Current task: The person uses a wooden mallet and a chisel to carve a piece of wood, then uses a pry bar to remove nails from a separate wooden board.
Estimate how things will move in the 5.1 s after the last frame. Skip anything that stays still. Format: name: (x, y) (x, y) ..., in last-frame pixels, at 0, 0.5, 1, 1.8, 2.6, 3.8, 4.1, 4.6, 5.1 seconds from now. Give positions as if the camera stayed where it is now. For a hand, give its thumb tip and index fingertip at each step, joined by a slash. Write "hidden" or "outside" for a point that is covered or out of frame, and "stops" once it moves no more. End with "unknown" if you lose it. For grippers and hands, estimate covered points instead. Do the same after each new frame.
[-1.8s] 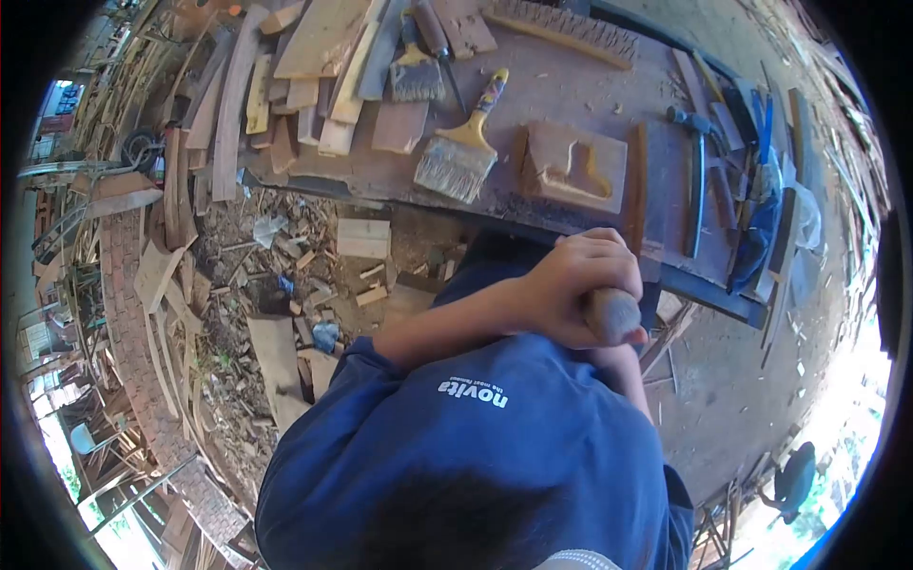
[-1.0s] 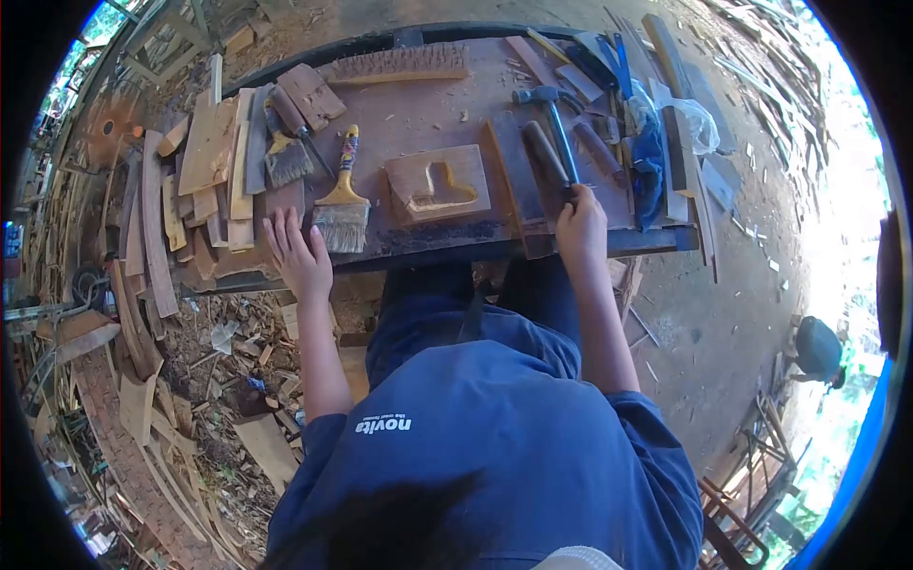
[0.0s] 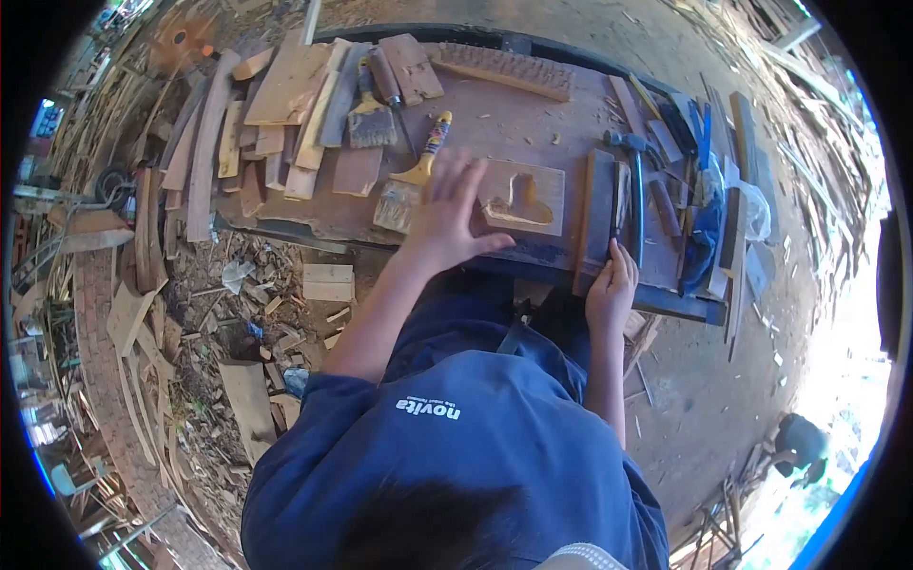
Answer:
carved wooden block: (521, 197) (531, 191) (516, 193) (519, 186) (519, 198) (504, 230) (506, 149) (503, 52) (524, 43)
nail-studded wooden board: (499, 68) (499, 68) (499, 68) (499, 68) (406, 81) (384, 216) stops
left hand: (504, 222)/(480, 157) (527, 230)/(529, 190) (520, 230)/(520, 196) (500, 95)/(514, 38) (396, 131)/(364, 90) (384, 257)/(346, 230) (386, 262)/(349, 236) (381, 257)/(347, 233) (385, 255)/(351, 226)
right hand: (613, 264)/(616, 244) (609, 260)/(617, 241) (530, 245)/(549, 158) (533, 226)/(534, 190) (516, 236)/(511, 202) (472, 272)/(500, 242) (474, 176)/(504, 164) (485, 60)/(505, 56) (522, 57)/(542, 50)

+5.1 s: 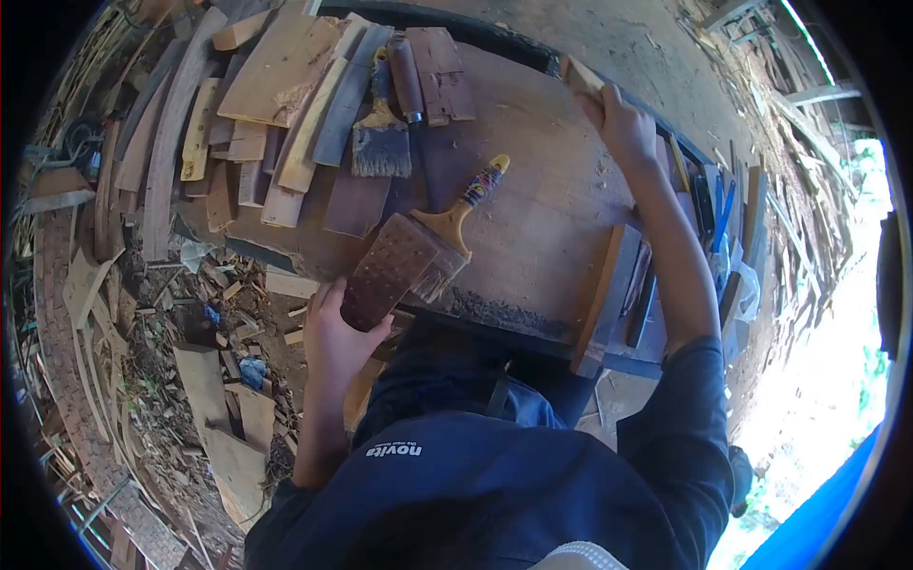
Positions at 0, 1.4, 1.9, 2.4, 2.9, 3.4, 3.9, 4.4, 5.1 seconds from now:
carved wooden block: (585, 83) (644, 98) (644, 201) (637, 198) (640, 144) (628, 135) (603, 208) (631, 145) (668, 161)
nail-studded wooden board: (388, 271) (384, 271) (385, 271) (386, 272) (383, 273) (381, 275) (381, 272) (404, 276) (588, 220)
left hand: (384, 320)/(346, 278) (394, 322)/(347, 278) (387, 321)/(346, 280) (387, 320)/(348, 283) (387, 321)/(350, 283) (379, 317)/(345, 277) (387, 326)/(356, 282) (397, 330)/(359, 281) (577, 261)/(569, 210)
right hand: (581, 101)/(603, 97) (634, 97)/(649, 101) (649, 209)/(665, 205) (639, 205)/(657, 207) (632, 151)/(651, 151) (617, 147)/(634, 138) (578, 233)/(601, 207) (618, 161)/(619, 153) (619, 383)/(623, 376)

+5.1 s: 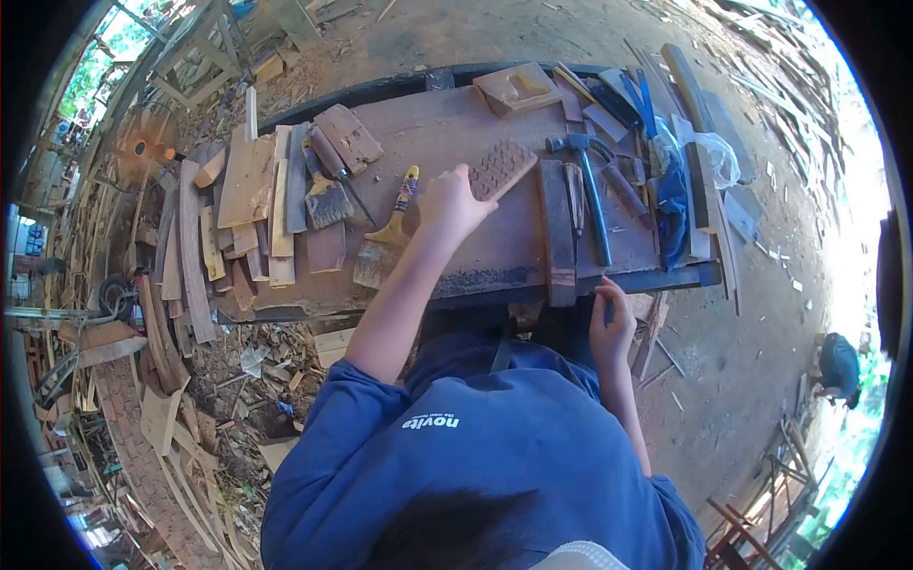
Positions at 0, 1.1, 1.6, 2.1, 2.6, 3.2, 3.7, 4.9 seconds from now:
carved wooden block: (516, 90) (516, 90) (535, 83) (550, 105) (504, 99) (525, 102) stops
nail-studded wooden board: (492, 174) (471, 216) (471, 216) (471, 216) (471, 216) (471, 216) (475, 215) (480, 228)
metal-handled claw hammer: (591, 195) (622, 189) (619, 216) (621, 213) (620, 214) (621, 210) (624, 156) (604, 254)
left hand: (491, 208)/(466, 175) (433, 195)/(408, 179) (502, 104)/(517, 91) (511, 111)/(535, 106) (519, 133)/(496, 98) (524, 147)/(497, 114) (449, 268)/(415, 230) (462, 300)/(426, 274)
right hand: (601, 296)/(601, 288) (667, 229)/(668, 223) (633, 279)/(640, 274) (638, 261)/(642, 264) (636, 260)/(637, 263) (645, 260)/(647, 262) (665, 139)/(653, 158) (640, 212)/(633, 240)

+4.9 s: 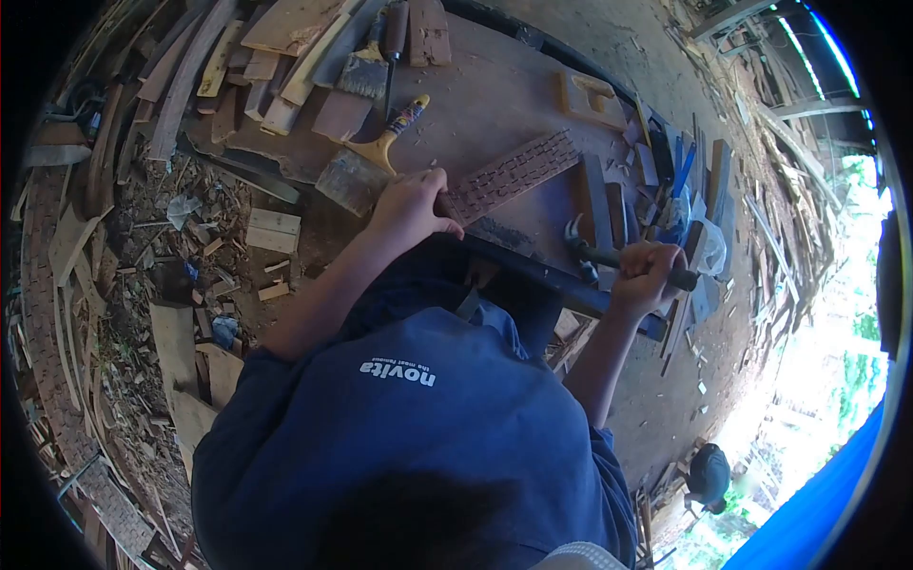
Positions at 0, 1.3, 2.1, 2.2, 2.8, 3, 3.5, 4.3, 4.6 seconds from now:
nail-studded wooden board: (506, 178) (536, 174) (536, 174) (536, 174) (536, 174) (536, 174) (541, 169) (539, 172) (546, 165)
metal-handled claw hammer: (621, 261) (595, 246) (607, 263) (607, 266) (606, 269) (609, 268) (610, 268) (616, 260) (618, 262)
right hand: (674, 246)/(654, 263) (624, 204)/(612, 228) (651, 247)/(639, 264) (651, 251)/(637, 267) (648, 250)/(630, 267) (650, 249)/(629, 270) (653, 248)/(626, 272) (669, 263)/(645, 284) (682, 271)/(658, 289)

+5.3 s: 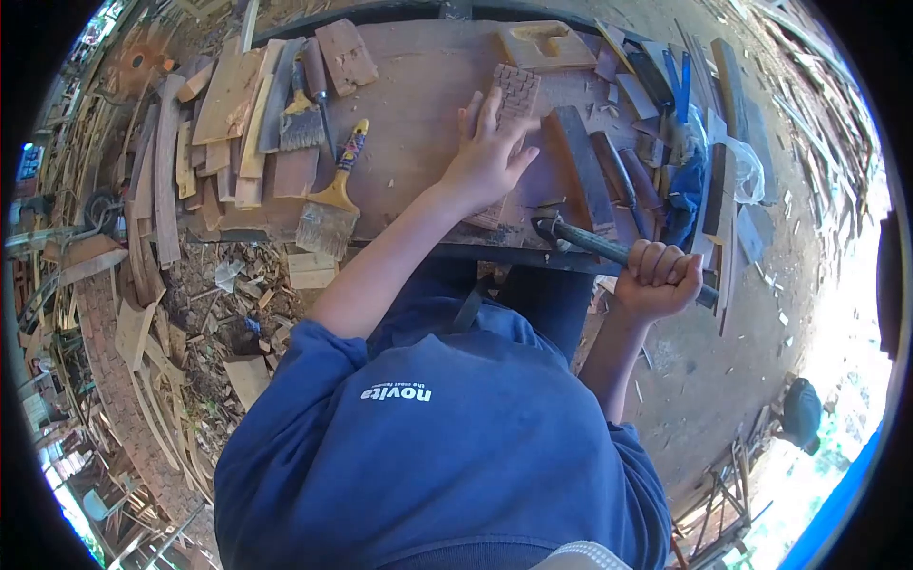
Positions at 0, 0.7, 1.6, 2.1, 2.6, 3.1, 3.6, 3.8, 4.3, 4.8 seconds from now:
metal-handled claw hammer: (611, 251) (606, 258) (547, 251) (502, 216) (534, 236) (562, 243) (576, 245) (572, 245) (599, 254) (604, 248)
left hand: (527, 152)/(535, 123) (541, 68)/(535, 67) (520, 155)/(516, 107) (523, 157)/(509, 115) (521, 157)/(509, 118) (527, 165)/(521, 124) (523, 160)/(517, 119) (523, 161)/(518, 116) (501, 121)/(503, 139) (492, 131)/(522, 159)
right hand: (704, 258)/(673, 283) (683, 267)/(652, 294) (578, 217)/(566, 255) (467, 192)/(487, 216) (546, 163)/(544, 209) (624, 212)/(612, 249) (624, 211)/(619, 247) (630, 201)/(619, 235) (680, 225)/(659, 259) (708, 211)/(671, 237)

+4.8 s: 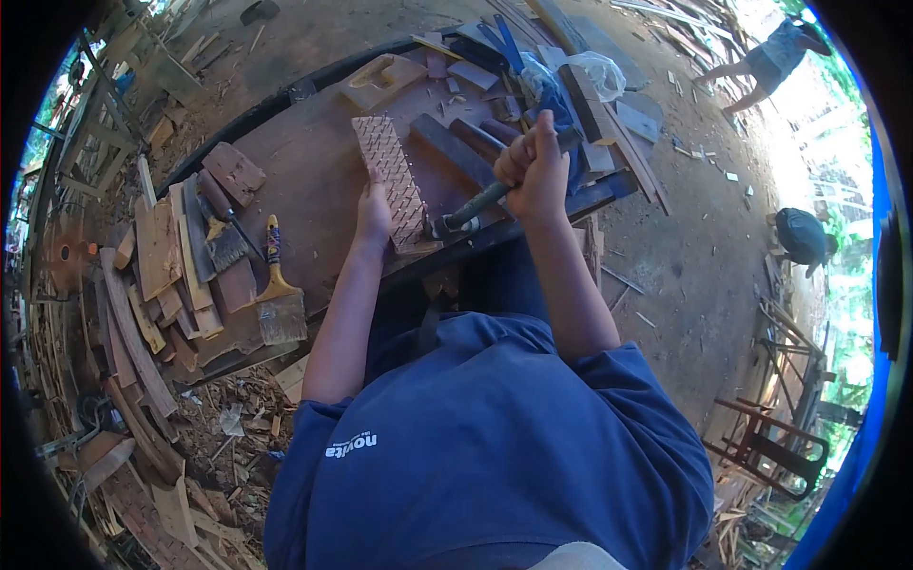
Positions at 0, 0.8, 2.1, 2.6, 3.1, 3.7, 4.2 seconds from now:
nail-studded wooden board: (392, 182) (337, 190) (388, 190) (365, 192) (379, 177) (383, 198) (372, 190)
metal-handled claw hammer: (488, 197) (483, 193) (484, 204) (486, 217) (487, 220) (507, 215) (514, 217)
left hand: (368, 169)/(404, 178) (334, 202)/(331, 188) (367, 179)/(407, 184) (359, 165)/(382, 177) (392, 170)/(398, 174) (372, 187)/(408, 187) (357, 175)/(391, 159)
right hand: (549, 112)/(536, 153) (540, 113)/(532, 147) (546, 129)/(544, 168) (552, 157)/(545, 197) (553, 155)/(545, 199) (577, 144)/(571, 181) (579, 162)/(574, 192)

